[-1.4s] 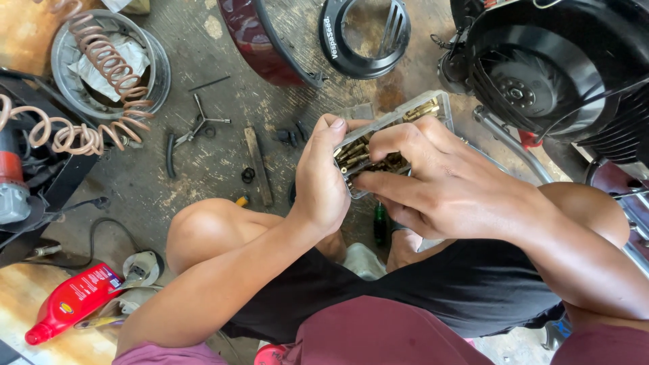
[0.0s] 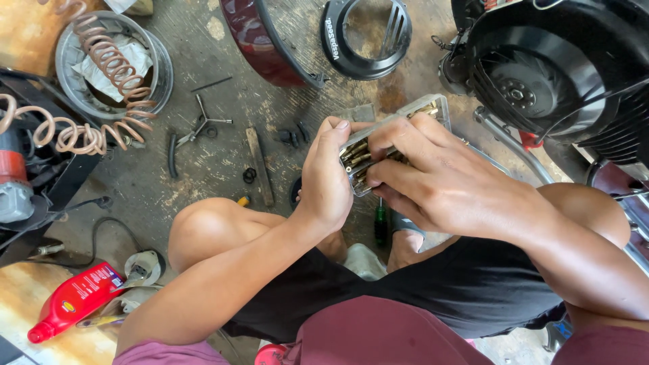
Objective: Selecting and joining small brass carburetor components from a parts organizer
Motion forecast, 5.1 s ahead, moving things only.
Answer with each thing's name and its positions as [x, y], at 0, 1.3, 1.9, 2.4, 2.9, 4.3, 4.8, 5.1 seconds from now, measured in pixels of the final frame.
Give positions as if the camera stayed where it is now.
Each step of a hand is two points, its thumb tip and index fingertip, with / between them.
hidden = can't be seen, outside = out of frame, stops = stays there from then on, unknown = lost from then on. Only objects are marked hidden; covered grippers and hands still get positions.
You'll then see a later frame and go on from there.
clear plastic organizer box of brass jets: [391, 144] [382, 136] [383, 129] [382, 126] [379, 122] [378, 132] stops
left hand: [338, 128]/[358, 135] [327, 125]/[343, 129] [324, 125]/[347, 128] [322, 130]/[345, 128] [318, 127]/[346, 125] [324, 125]/[346, 127] [322, 124]/[352, 122] [321, 121]/[355, 122]
right hand: [388, 195]/[376, 177] [398, 183]/[367, 162] [376, 177]/[383, 157] [379, 190]/[376, 165] [369, 187]/[374, 162] [426, 166]/[442, 131] [431, 169]/[462, 133] [434, 169]/[461, 130]

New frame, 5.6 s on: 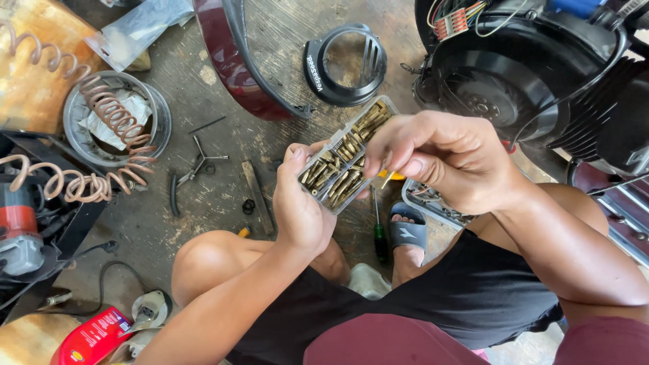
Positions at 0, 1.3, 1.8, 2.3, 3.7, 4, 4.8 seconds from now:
clear plastic organizer box of brass jets: [350, 154] [363, 151] [366, 151] [367, 152] [342, 179] [307, 174] [293, 166]
left hand: [294, 152]/[323, 148] [297, 152]/[318, 154] [296, 153]/[317, 153] [296, 153]/[318, 155] [286, 116]/[310, 126] [276, 118]/[301, 128] [280, 120]/[299, 132]
right hand: [399, 168]/[396, 166] [391, 188]/[403, 152] [393, 192]/[401, 158] [395, 185]/[405, 155] [347, 168]/[349, 92] [337, 168]/[327, 113] [324, 172]/[329, 134]

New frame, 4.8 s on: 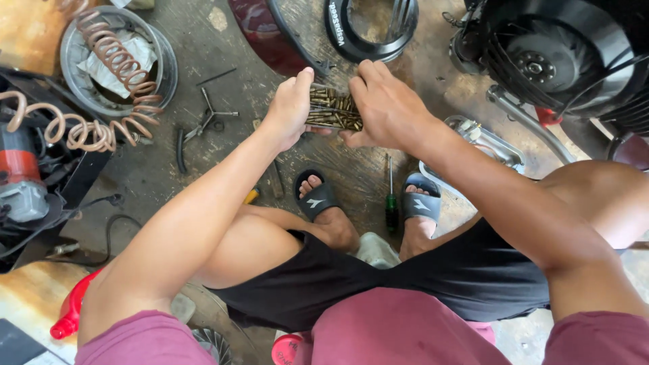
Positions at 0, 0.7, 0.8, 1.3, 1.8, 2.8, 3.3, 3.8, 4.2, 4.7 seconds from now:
clear plastic organizer box of brass jets: [334, 108] [343, 144] [342, 143] [371, 168] [371, 168] [371, 168] [371, 168] hidden hidden hidden
shiny brass carburetor jet: hidden hidden hidden [414, 106] [452, 155] [449, 171] [443, 176] [443, 185] stops
small brass carburetor jet: hidden hidden hidden hidden [470, 88] [457, 156] [447, 169] [441, 180] stops
left hand: [306, 70]/[325, 86] [342, 69]/[355, 70] [343, 70]/[357, 54] [414, 130]/[428, 77] [453, 176]/[466, 127] [452, 184]/[460, 147] [447, 189]/[454, 154] [446, 194]/[453, 164] [443, 196]/[452, 167] [438, 200]/[440, 168]
right hand: [348, 133]/[358, 91] [342, 160]/[353, 133] [343, 161]/[351, 131] [337, 90]/[339, 73] [498, 87]/[499, 75] [460, 174]/[459, 155] [445, 186]/[449, 164] [438, 193]/[439, 172] [436, 193]/[436, 172] [441, 190]/[439, 172]

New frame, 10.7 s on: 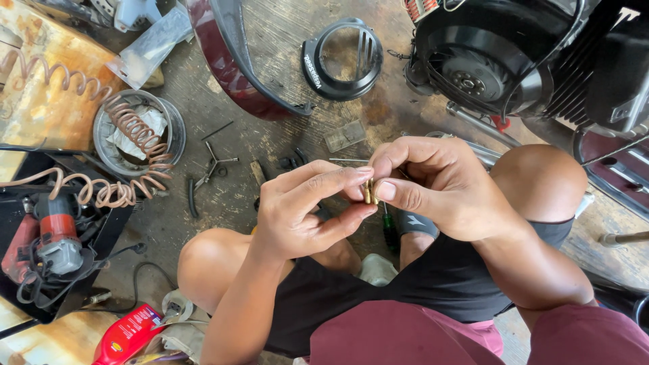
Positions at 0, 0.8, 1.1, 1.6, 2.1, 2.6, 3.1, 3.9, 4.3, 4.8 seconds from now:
shiny brass carburetor jet: [367, 192] [366, 194] [366, 194] [349, 163] [321, 149] [323, 155] [322, 157] [304, 139] [322, 153] [338, 184]
tarnished brass carburetor jet: hidden hidden hidden hidden hidden hidden hidden [337, 115] [344, 152] [365, 178]
left hand: [370, 206]/[362, 173] [370, 204]/[363, 178] [370, 205]/[363, 176] [354, 173]/[346, 146] [323, 161]/[317, 136] [328, 168]/[317, 141] [325, 169]/[317, 141] [315, 150]/[292, 123] [331, 164]/[307, 138] [348, 181]/[332, 166]
right hand: [383, 192]/[377, 182] [381, 203]/[374, 184] [381, 205]/[376, 184] [363, 140]/[359, 130] [357, 185]/[356, 180] [354, 168]/[355, 167] [360, 145]/[362, 148] [355, 110]/[344, 101] [359, 148]/[349, 140] [376, 189]/[362, 169]

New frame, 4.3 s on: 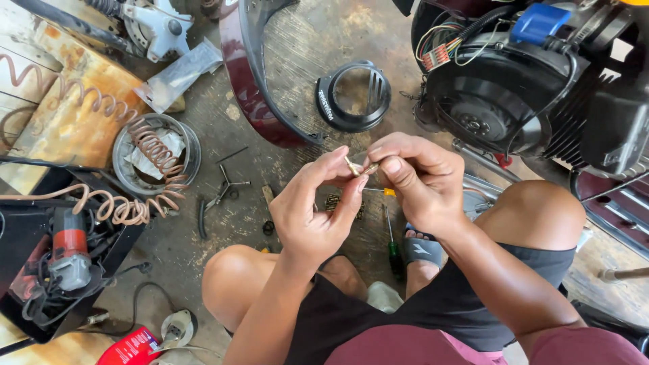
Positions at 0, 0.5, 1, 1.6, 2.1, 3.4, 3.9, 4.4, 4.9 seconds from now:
shiny brass carburetor jet: [352, 166] [370, 193] [375, 200] [380, 201] [389, 200] [392, 204] [394, 213] [394, 220] [392, 220]
tarnished brass carburetor jet: [370, 167] [391, 191] [395, 196] [400, 196] [405, 190] [396, 202] [398, 212] [401, 219] [400, 219]
left hand: [358, 178]/[341, 151] [378, 191]/[365, 176] [385, 201]/[369, 180] [392, 205]/[373, 180] [399, 203]/[384, 182] [392, 213]/[390, 187] [397, 223]/[393, 196] [395, 233]/[393, 202] [395, 233]/[392, 202]
right hand: [384, 164]/[376, 157] [402, 201]/[389, 182] [395, 201]/[393, 192] [397, 202]/[397, 196] [412, 194]/[404, 186] [404, 212]/[402, 200] [406, 217]/[407, 208] [410, 222]/[405, 213] [410, 220]/[402, 216]

